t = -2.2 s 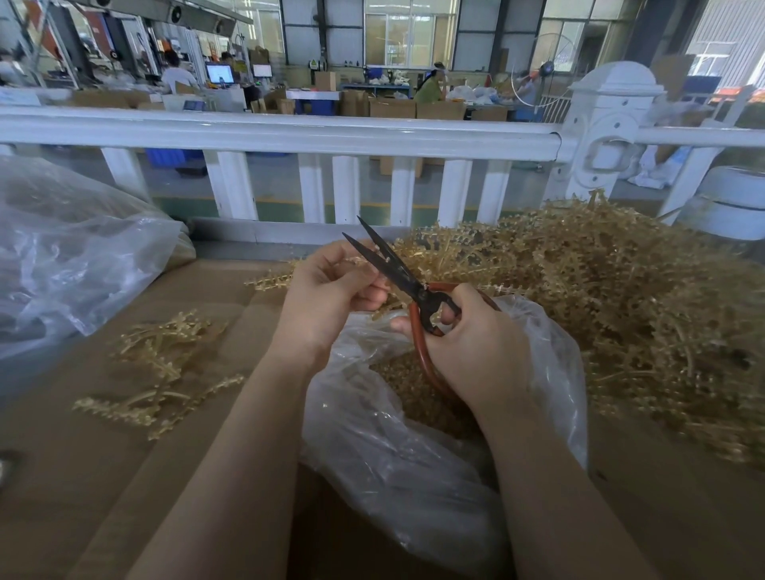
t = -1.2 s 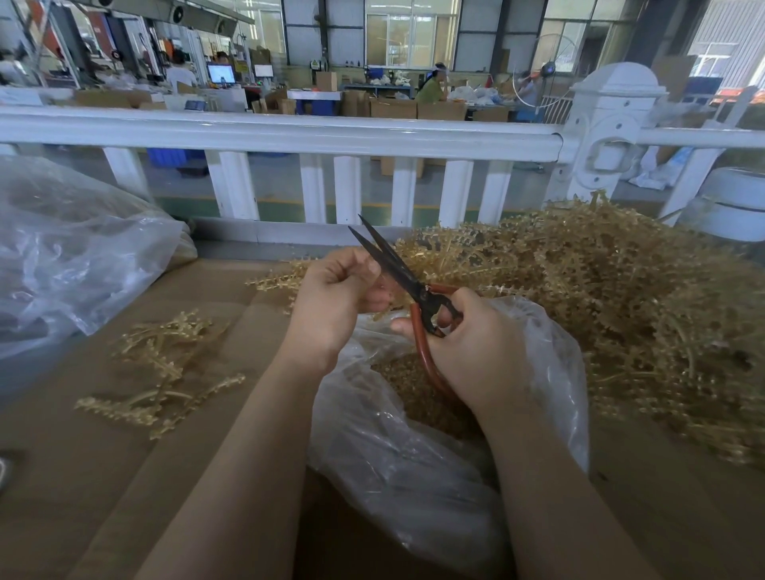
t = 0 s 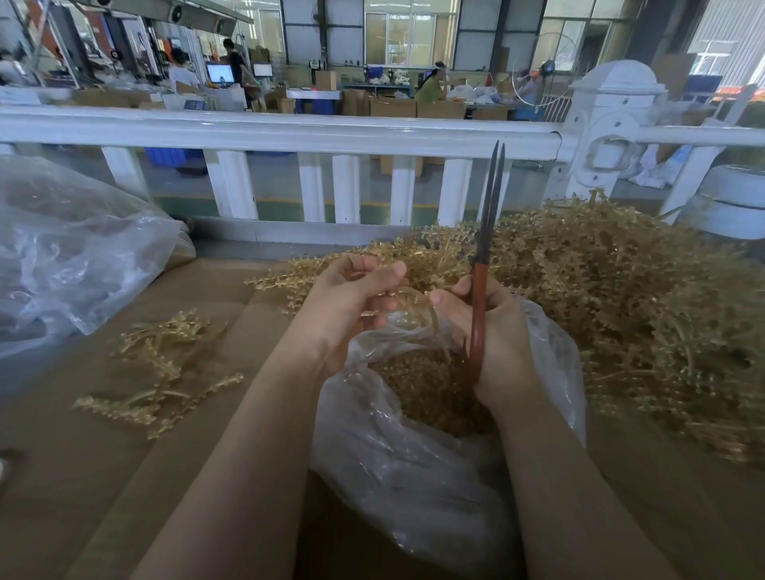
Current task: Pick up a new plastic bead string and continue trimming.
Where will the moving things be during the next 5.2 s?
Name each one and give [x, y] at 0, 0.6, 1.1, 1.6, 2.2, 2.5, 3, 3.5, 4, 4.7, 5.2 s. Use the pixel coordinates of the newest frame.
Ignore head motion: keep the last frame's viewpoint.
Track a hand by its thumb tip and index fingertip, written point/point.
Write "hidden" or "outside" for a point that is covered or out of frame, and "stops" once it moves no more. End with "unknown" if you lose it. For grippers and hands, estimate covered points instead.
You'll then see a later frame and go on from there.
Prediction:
red-handled scissors: [480, 268] [477, 268] [489, 265] [479, 264] [480, 265] [474, 267] [508, 263] [476, 265] [438, 287] [425, 294] [425, 295]
short gold bead string: [411, 299] [409, 287] [415, 294] [415, 290] [418, 313] [395, 300] [424, 294] [425, 286] [349, 239] [345, 238] [341, 239]
left hand: [405, 268]/[387, 270] [397, 287]/[402, 286] [394, 308]/[415, 298] [411, 288]/[416, 277] [411, 320]/[422, 326] [405, 296]/[399, 269] [419, 267]/[410, 319] [430, 289]/[426, 289] [376, 249]/[381, 248] [377, 258]/[385, 246] [376, 257]/[382, 249]
right hand: [428, 296]/[450, 296] [424, 299]/[450, 296] [439, 296]/[455, 293] [427, 298]/[448, 291] [435, 298]/[452, 295] [425, 302]/[447, 297] [451, 285]/[471, 281] [428, 300]/[453, 297] [400, 308]/[429, 303] [389, 324]/[436, 320] [391, 325]/[444, 326]

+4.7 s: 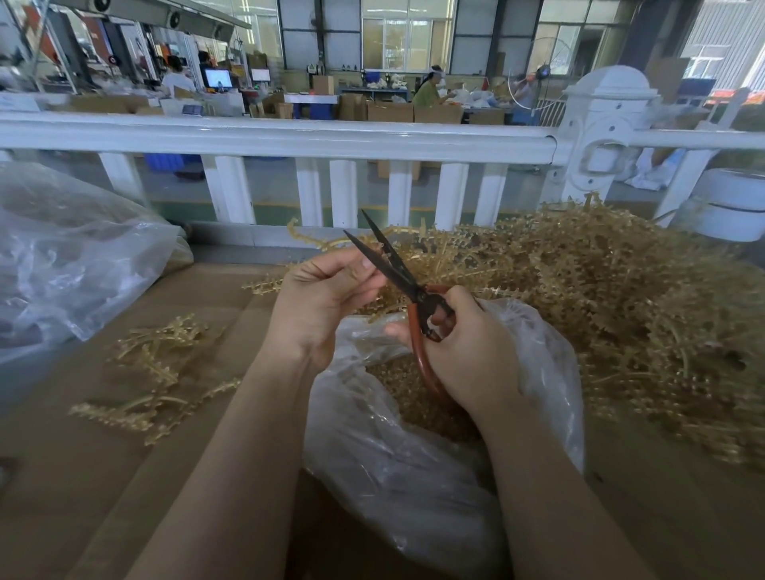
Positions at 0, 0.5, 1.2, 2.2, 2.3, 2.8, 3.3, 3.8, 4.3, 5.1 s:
red-handled scissors: [422, 299] [422, 300] [427, 295] [449, 284] [449, 282] [448, 280] [438, 284] [423, 296] stops
short gold bead string: [342, 244] [338, 245] [347, 246] [375, 269] [388, 275] [405, 301] [379, 250] [359, 244] [366, 254] [358, 249]
left hand: [374, 264]/[382, 252] [373, 262]/[379, 255] [383, 269]/[385, 262] [398, 280]/[399, 274] [413, 288]/[409, 283] [413, 282]/[410, 283] [394, 268]/[391, 261] [371, 262]/[371, 251] [374, 262]/[383, 260] [369, 262]/[371, 258]
right hand: [387, 329]/[434, 325] [388, 330]/[441, 331] [394, 324]/[444, 317] [413, 296]/[426, 316] [417, 298]/[419, 308] [413, 304]/[414, 306] [405, 304]/[418, 310] [391, 316]/[430, 314] [392, 318]/[440, 316] [406, 312]/[453, 327]

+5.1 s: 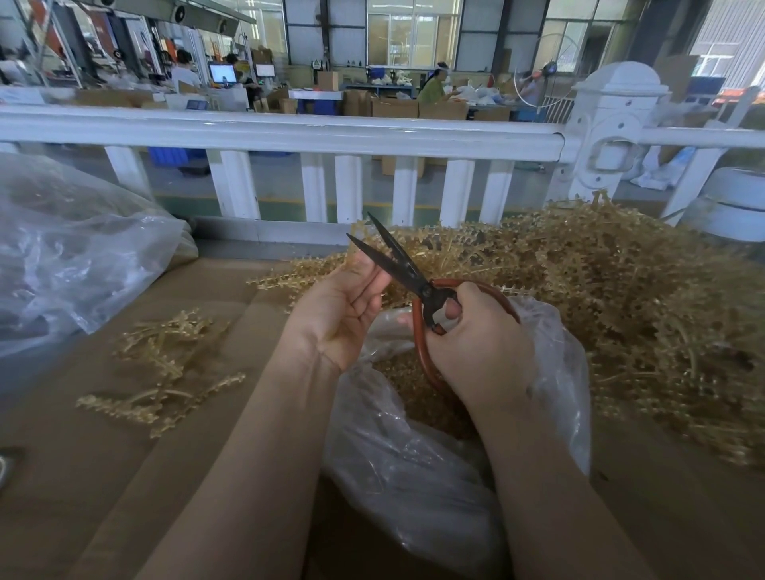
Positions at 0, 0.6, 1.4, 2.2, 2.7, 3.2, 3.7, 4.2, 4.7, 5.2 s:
left hand: [374, 257]/[377, 253] [372, 252]/[377, 251] [368, 252]/[376, 243] [370, 248]/[375, 244] [365, 248]/[372, 240] [363, 250]/[370, 239] [363, 245]/[374, 241] [369, 263]/[365, 255] [378, 271]/[384, 266] [384, 269]/[386, 266]
right hand: [411, 307]/[459, 324] [402, 314]/[445, 322] [404, 313]/[454, 325] [407, 310]/[454, 325] [401, 311]/[451, 325] [395, 311]/[449, 327] [399, 310]/[447, 330] [400, 311]/[440, 324] [402, 310]/[444, 324] [401, 311]/[440, 320]

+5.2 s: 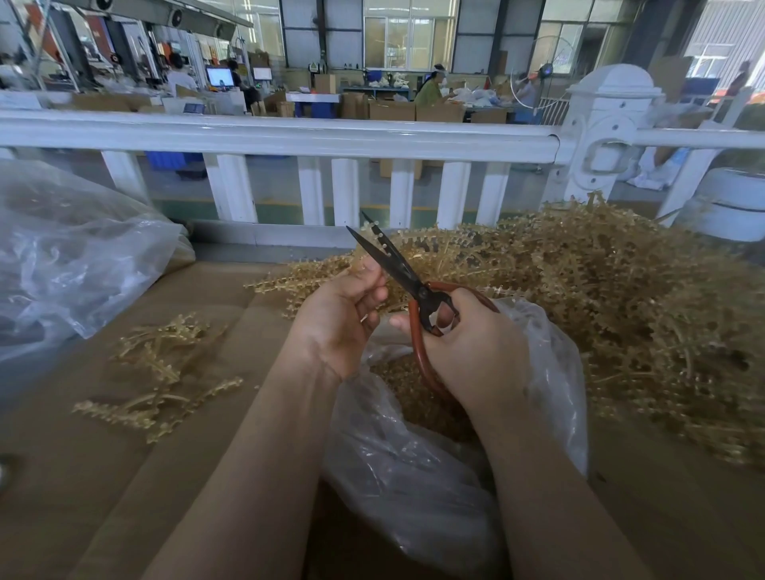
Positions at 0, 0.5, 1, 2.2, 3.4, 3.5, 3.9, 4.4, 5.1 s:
short gold bead string: [368, 251] [371, 250] [375, 251] [369, 270] [372, 274] [373, 274] [375, 289] stops
left hand: [380, 271]/[382, 268] [384, 268]/[383, 265] [387, 269]/[384, 265] [369, 283]/[373, 272] [362, 277]/[367, 277] [363, 280]/[368, 283] [378, 279]/[382, 280] [370, 276]/[380, 274] [367, 276]/[380, 270]
right hand: [398, 313]/[436, 322] [394, 316]/[431, 322] [392, 317]/[429, 327] [388, 326]/[428, 333] [388, 330]/[427, 333] [387, 329]/[425, 329] [390, 326]/[421, 320] [396, 327]/[422, 322] [395, 325]/[443, 339]

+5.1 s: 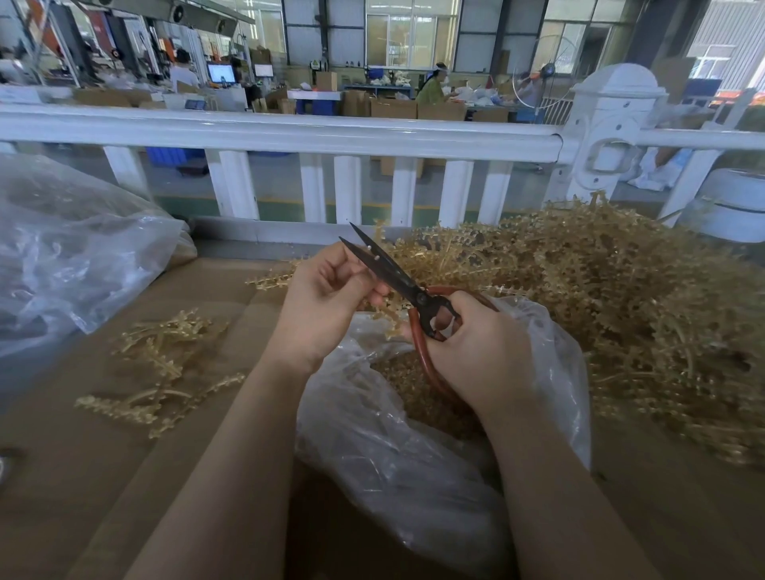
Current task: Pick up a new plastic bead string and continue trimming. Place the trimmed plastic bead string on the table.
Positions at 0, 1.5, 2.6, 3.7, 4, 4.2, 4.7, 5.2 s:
red-handled scissors: [423, 303] [441, 292] [482, 276] [476, 272] [481, 271] [495, 269] [430, 301] [433, 299]
short gold bead string: [382, 282] [360, 254] [437, 296] [415, 288] [415, 286] [380, 281] [292, 303] [186, 330]
left hand: [371, 273]/[384, 267] [347, 266]/[357, 272] [415, 309]/[423, 291] [406, 279]/[409, 260] [405, 281]/[410, 259] [373, 261]/[375, 246] [190, 313]/[198, 296] [338, 283]/[343, 278]
right hand: [399, 321]/[447, 336] [409, 306]/[433, 326] [441, 293]/[446, 304] [434, 288]/[435, 311] [439, 284]/[420, 295] [450, 278]/[442, 294] [422, 307]/[443, 331] [421, 303]/[444, 325]

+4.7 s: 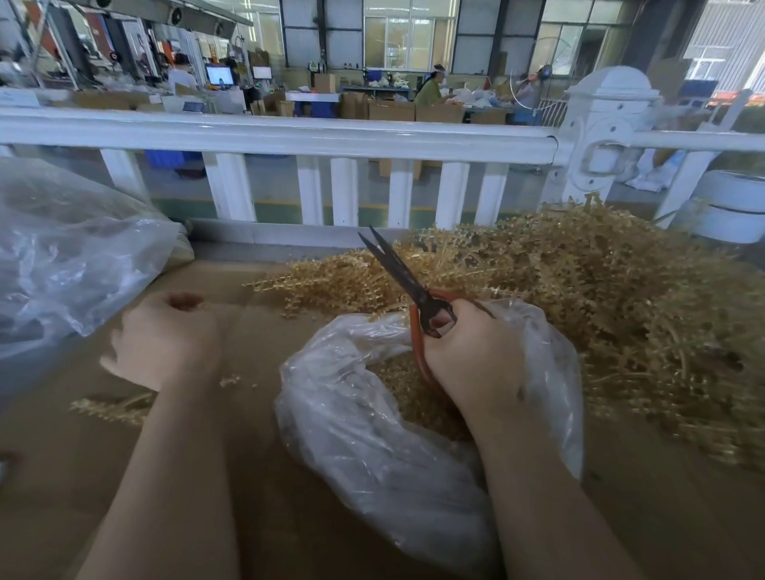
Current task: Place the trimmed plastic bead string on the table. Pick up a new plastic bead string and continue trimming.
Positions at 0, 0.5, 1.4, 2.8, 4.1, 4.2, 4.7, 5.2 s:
red-handled scissors: [426, 304] [428, 301] [445, 294] [470, 276] [464, 278] [464, 277] [485, 273] [469, 277]
short gold bead string: [283, 308] [176, 335] stops
branched gold bead string: hidden hidden [337, 300] [412, 301] [388, 292] [387, 292] [406, 273] [406, 307]
long gold bead string: [124, 411] [124, 411] [124, 411] [114, 424] stops
left hand: [186, 316]/[194, 299] [334, 286]/[339, 281] [373, 297]/[358, 282] [247, 312]/[199, 320] [370, 304]/[372, 310] [369, 303]/[371, 308] [378, 281]/[390, 269] [423, 298]/[417, 265]
right hand: [417, 309]/[438, 333] [417, 305]/[440, 328] [438, 290]/[447, 326] [431, 303]/[433, 289] [427, 293]/[424, 303] [425, 293]/[425, 304] [456, 271]/[437, 301] [425, 298]/[430, 305]

